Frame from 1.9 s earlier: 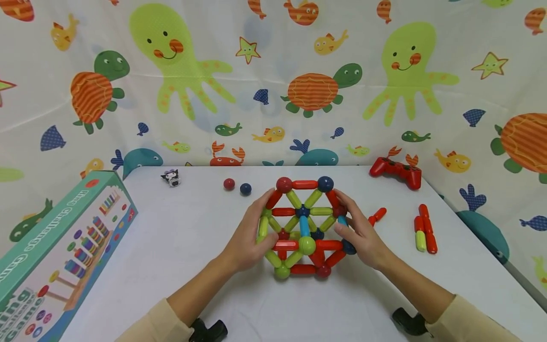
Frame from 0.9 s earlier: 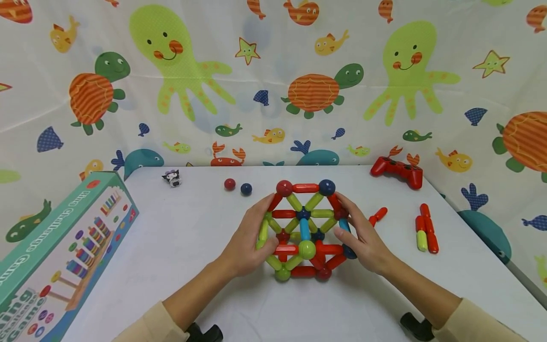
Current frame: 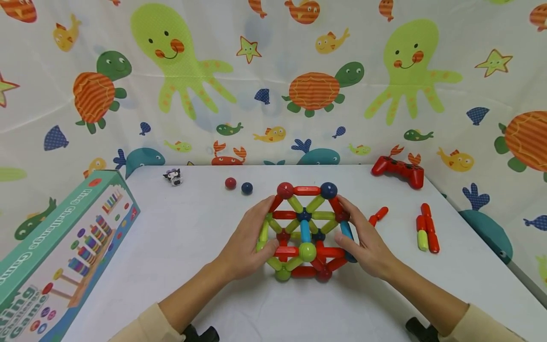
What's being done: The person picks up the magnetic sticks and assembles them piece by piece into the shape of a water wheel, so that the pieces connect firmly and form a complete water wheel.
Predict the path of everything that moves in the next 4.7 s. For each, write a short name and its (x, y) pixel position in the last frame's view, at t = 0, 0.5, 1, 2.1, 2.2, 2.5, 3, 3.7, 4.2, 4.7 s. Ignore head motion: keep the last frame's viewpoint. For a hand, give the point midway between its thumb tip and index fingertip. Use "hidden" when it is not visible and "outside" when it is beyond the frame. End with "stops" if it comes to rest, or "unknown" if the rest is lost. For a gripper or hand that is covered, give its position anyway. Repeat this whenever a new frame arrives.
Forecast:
magnetic stick-and-ball wheel structure: (305, 231) (306, 231) (306, 230) (305, 224) (305, 221) (303, 212) (299, 196) stops
red magnetic stick: (373, 219) (373, 219) (373, 219) (373, 219) (373, 219) (373, 219) (373, 219) (373, 219) (369, 222) (355, 207)
right hand: (332, 216) (334, 208) (334, 213) (329, 208) (328, 206) (325, 197) (321, 182) (341, 175) (366, 226) (349, 212)

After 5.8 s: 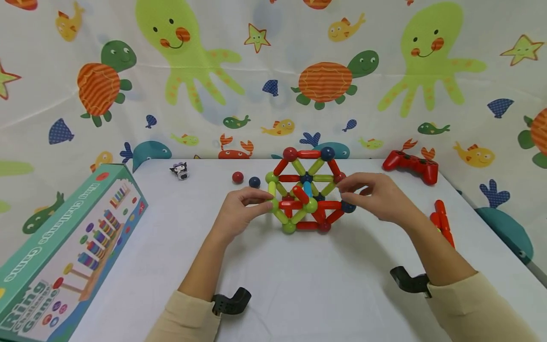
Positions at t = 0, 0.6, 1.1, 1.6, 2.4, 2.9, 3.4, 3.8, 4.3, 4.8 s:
dark blue magnetic ball: (255, 182) (255, 182) (255, 182) (255, 182) (255, 182) (266, 157) (330, 172) (334, 178) stops
red magnetic stick: hidden (383, 211) (373, 193) (326, 191) (322, 194) (322, 194) (321, 192) (322, 192) hidden hidden
left hand: (267, 201) (267, 201) (267, 201) (266, 201) (248, 179) (261, 157) (324, 172) (328, 179) stops
right hand: (336, 192) (378, 217) (364, 198) (322, 191) (319, 194) (318, 194) (318, 191) (326, 190) (398, 208) (430, 232)

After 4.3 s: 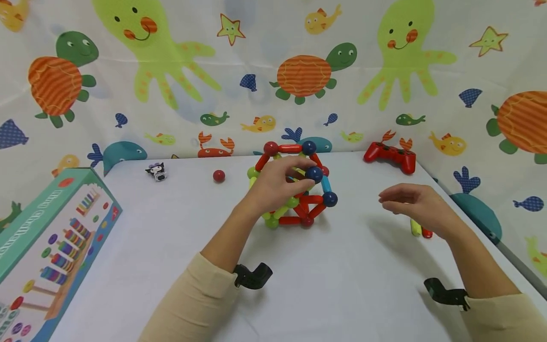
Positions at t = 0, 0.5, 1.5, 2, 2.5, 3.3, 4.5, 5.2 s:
red magnetic ball: (219, 176) (219, 176) (219, 176) (219, 176) (219, 176) (219, 176) (218, 175) (242, 164)
lime green magnetic stick: (415, 228) (415, 225) (389, 231) (355, 197) (324, 187) stops
red magnetic stick: (414, 210) (414, 210) (379, 214) (379, 218) (379, 218) (379, 218) (379, 218) (370, 202)
left hand: (310, 174) (309, 174) (309, 175) (309, 175) (309, 175) (300, 174) (214, 175) (238, 162)
right hand: (379, 200) (409, 222) (380, 231) (348, 197) (319, 186) (323, 188) (369, 200) (366, 207)

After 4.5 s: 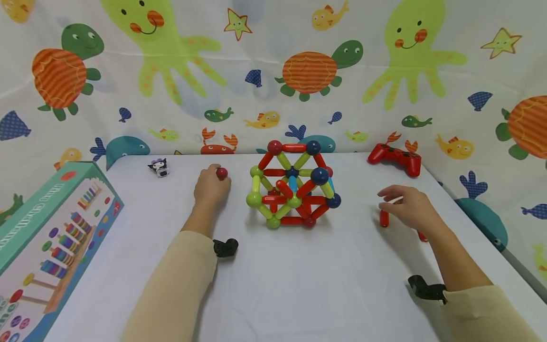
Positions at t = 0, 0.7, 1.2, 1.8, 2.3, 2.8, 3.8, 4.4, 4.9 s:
red magnetic ball: (221, 173) (246, 163) (268, 177) (278, 177) stops
red magnetic stick: (384, 218) (374, 204) (363, 189) (347, 168) (306, 155) (276, 163) (256, 180) (258, 187) (261, 187)
left hand: (217, 173) (242, 160) (263, 176) (272, 176) (263, 164) (269, 164) (251, 185) (253, 192) (255, 192)
right hand: (373, 202) (370, 209) (359, 188) (345, 167) (308, 152) (282, 158) (267, 163) (302, 161) (333, 166)

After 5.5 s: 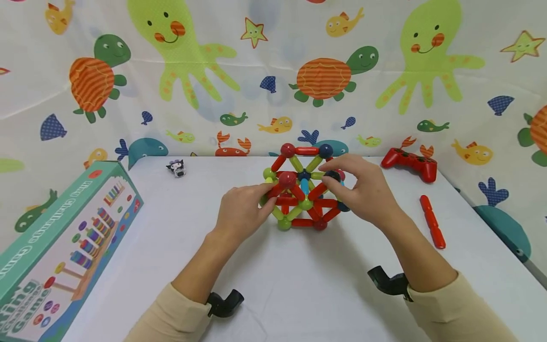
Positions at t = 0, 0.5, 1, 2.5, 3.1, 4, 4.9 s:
red magnetic stick: (438, 238) (438, 238) hidden (384, 233) (350, 168) (329, 162) (328, 162)
right hand: (321, 175) (393, 191) unknown

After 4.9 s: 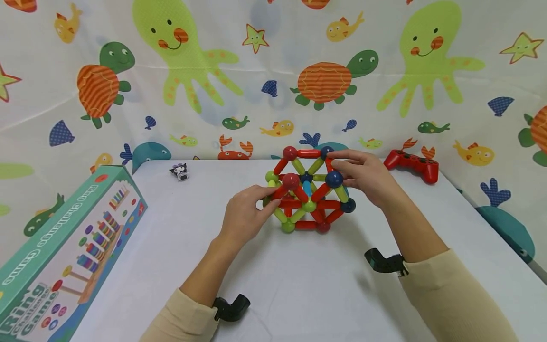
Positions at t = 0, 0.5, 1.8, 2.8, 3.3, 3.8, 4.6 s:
red magnetic stick: (399, 221) (399, 221) (371, 198) (317, 147) (293, 157) (291, 160) (284, 169)
right hand: (328, 158) (363, 183) (365, 202) (312, 145) (288, 154) (285, 154) (277, 167)

